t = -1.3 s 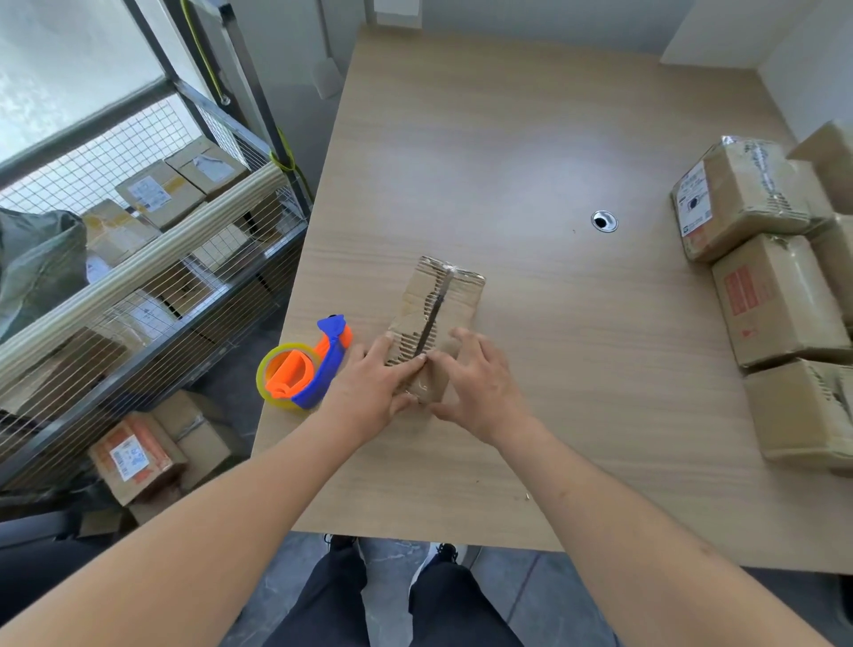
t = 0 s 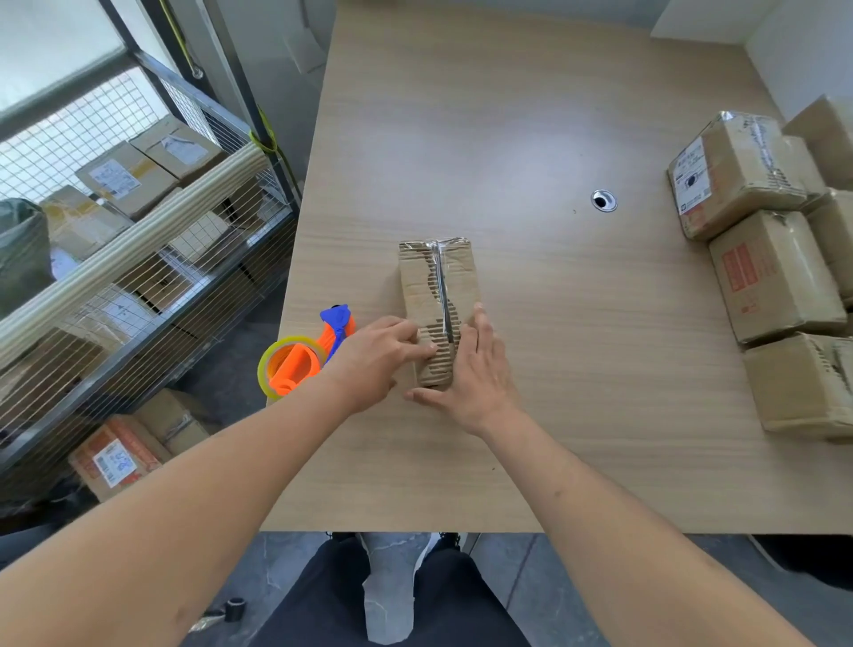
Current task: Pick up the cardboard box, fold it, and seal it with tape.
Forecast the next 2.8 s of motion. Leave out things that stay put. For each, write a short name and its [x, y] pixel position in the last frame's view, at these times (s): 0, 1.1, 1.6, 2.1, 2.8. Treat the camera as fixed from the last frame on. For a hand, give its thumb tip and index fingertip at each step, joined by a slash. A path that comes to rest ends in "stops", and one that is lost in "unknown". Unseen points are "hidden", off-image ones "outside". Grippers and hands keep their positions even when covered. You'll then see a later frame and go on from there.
small taped cardboard box: [441, 310] [467, 274] [687, 253] outside [789, 166]
left hand: [389, 390]/[429, 352] [398, 294]/[418, 248] [581, 284]/[608, 201] [838, 285]/outside [712, 170]/[709, 125]
right hand: [407, 391]/[472, 319] [431, 339]/[471, 275] [625, 316]/[694, 232] outside [759, 197]/[777, 162]

